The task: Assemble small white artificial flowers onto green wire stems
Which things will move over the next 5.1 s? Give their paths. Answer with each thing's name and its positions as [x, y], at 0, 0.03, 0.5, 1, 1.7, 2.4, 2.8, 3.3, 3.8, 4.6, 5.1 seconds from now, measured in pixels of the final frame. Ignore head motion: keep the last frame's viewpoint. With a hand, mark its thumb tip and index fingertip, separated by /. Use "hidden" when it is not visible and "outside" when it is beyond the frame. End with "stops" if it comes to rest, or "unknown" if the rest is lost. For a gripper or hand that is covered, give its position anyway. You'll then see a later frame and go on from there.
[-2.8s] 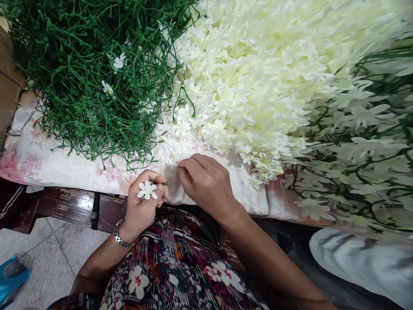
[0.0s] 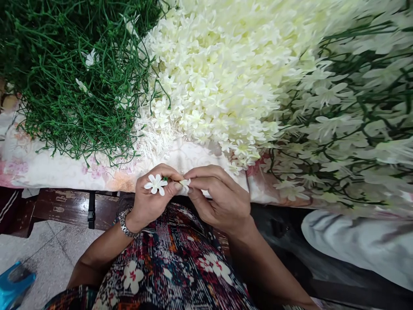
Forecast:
green stem with white flower: [157, 183] [157, 185] [156, 197] [148, 191] [165, 205] [169, 203] [173, 199] [175, 199] [161, 188] [162, 188] [165, 188]
small white flower: [185, 184] [184, 185] [182, 194] [179, 191] [183, 195] [180, 191] [180, 187] [181, 187] [177, 184] stops
left hand: [183, 185]/[184, 182] [182, 186]/[183, 183] [181, 196]/[183, 194] [171, 191]/[179, 188] [167, 204]/[188, 190] [165, 202]/[176, 201] [164, 199]/[175, 197] [166, 197]/[176, 196] [164, 190]/[171, 188] stops
right hand: [191, 189]/[186, 188] [190, 189]/[186, 188] [185, 195]/[182, 193] [184, 193]/[182, 192] [190, 196]/[187, 199] [186, 193]/[183, 193] [184, 190]/[182, 191] [184, 189]/[183, 190] [181, 186]/[179, 187] stops

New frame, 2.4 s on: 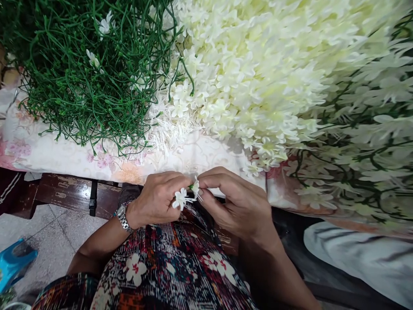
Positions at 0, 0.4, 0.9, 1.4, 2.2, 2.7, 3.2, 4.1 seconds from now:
green stem with white flower: [181, 199] [184, 195] [186, 195] [172, 183] [174, 183] [177, 183] [173, 177] [176, 182]
small white flower: [196, 188] [195, 184] [196, 183] [191, 180] [189, 181] [189, 180] [188, 175] [188, 176]
left hand: [176, 198]/[189, 198] [175, 194]/[187, 193] [177, 192]/[188, 192] [175, 184]/[184, 183] [176, 182]/[185, 182] [176, 182]/[187, 182] [173, 179]/[183, 177] [174, 179]/[185, 179]
right hand: [201, 190]/[199, 190] [198, 187]/[198, 187] [198, 185]/[198, 187] [195, 182]/[194, 183] [191, 181]/[191, 183] [191, 180]/[191, 182] [195, 188]/[189, 178] [193, 177]/[188, 179]

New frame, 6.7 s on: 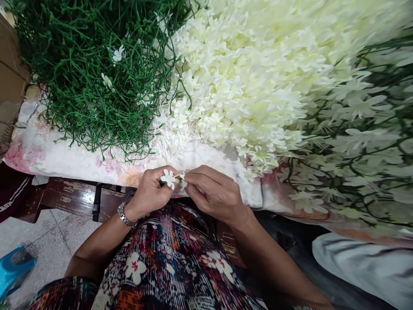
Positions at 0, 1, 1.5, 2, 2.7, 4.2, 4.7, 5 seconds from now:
green stem with white flower: [169, 178] [164, 184] [166, 185] [164, 190] [165, 191] [155, 182] [160, 183] [159, 182]
left hand: [178, 182]/[179, 186] [176, 184]/[179, 185] [172, 187]/[180, 189] [175, 191]/[180, 192] [176, 190]/[180, 189] [176, 188]/[176, 183] [175, 183]/[175, 189] [174, 186]/[172, 192]
right hand: [190, 184]/[181, 183] [192, 187]/[187, 186] [190, 187]/[186, 188] [188, 190]/[186, 191] [188, 188]/[183, 188] [195, 190]/[189, 179] [189, 186]/[183, 185] [185, 184]/[178, 184]

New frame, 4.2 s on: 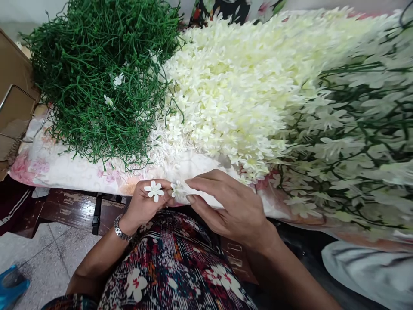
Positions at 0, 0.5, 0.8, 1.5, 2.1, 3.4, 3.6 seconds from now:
green stem with white flower: [156, 190] [160, 192] [159, 190] [151, 180] [162, 188] [165, 189] [170, 195]
small white flower: [177, 189] [178, 190] [175, 190] [168, 178] [182, 188] [181, 188] [185, 191]
left hand: [175, 196]/[176, 191] [174, 191]/[175, 198] [173, 194]/[171, 200] [166, 179]/[165, 188] [180, 192]/[177, 196] [180, 192]/[182, 196] [179, 196]/[183, 200]
right hand: [193, 198]/[186, 187] [187, 193]/[181, 193] [183, 192]/[177, 192] [176, 181]/[171, 181] [190, 192]/[185, 192] [191, 194]/[184, 192] [192, 194]/[187, 195]

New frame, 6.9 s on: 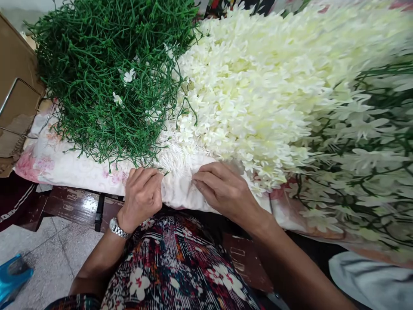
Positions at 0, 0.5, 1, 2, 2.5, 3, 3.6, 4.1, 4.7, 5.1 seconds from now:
small white flower: hidden hidden [260, 160] [201, 199] [191, 197] [174, 187] [182, 187] [187, 188] [187, 197] [190, 199]
thin white plastic stamen: hidden hidden hidden [215, 203] [211, 201] [220, 180] [211, 194] [196, 191] [194, 198] [198, 200]
left hand: [155, 183]/[165, 179] [167, 183]/[177, 177] [173, 186]/[185, 181] [200, 204]/[198, 206] [187, 196]/[187, 196] [173, 189]/[173, 189] [179, 185]/[180, 187] [185, 189]/[186, 191] [187, 194]/[186, 194] [187, 200]/[190, 198]
right hand: [199, 181]/[195, 181] [202, 185]/[196, 184] [256, 159]/[258, 154] [203, 206]/[205, 202] [197, 202]/[194, 189] [226, 184]/[219, 182] [209, 196]/[209, 194] [196, 194]/[192, 190] [192, 199]/[192, 198] [194, 202]/[192, 199]

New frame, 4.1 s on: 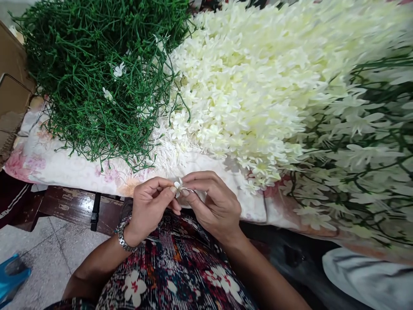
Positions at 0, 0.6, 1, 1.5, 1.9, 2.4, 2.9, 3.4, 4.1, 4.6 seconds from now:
small white flower: [178, 187] [178, 196] [181, 197] [189, 200] [201, 185] [197, 185] [195, 186] [210, 197] [211, 197] [200, 192]
thin white plastic stamen: [187, 189] [185, 196] [190, 198] [195, 196] [208, 184] [203, 183] [201, 185] [218, 194] [217, 195] [209, 192]
green wire stem: hidden hidden hidden hidden [143, 171] [143, 179] [134, 197] [178, 195] [184, 196] [190, 189]
left hand: [176, 188]/[177, 190] [178, 193]/[177, 193] [178, 199]/[181, 196] [185, 199]/[191, 202] [138, 180]/[141, 176] [129, 178]/[129, 185] [120, 189]/[117, 198] [174, 200]/[176, 206] [181, 199]/[186, 201] [185, 194]/[203, 187]
right hand: [187, 192]/[183, 189] [184, 198]/[183, 196] [186, 200]/[183, 198] [190, 199]/[191, 187] [206, 188]/[205, 184] [201, 185]/[202, 183] [202, 188]/[200, 185] [211, 195]/[210, 194] [212, 198]/[212, 197] [206, 193]/[205, 194]

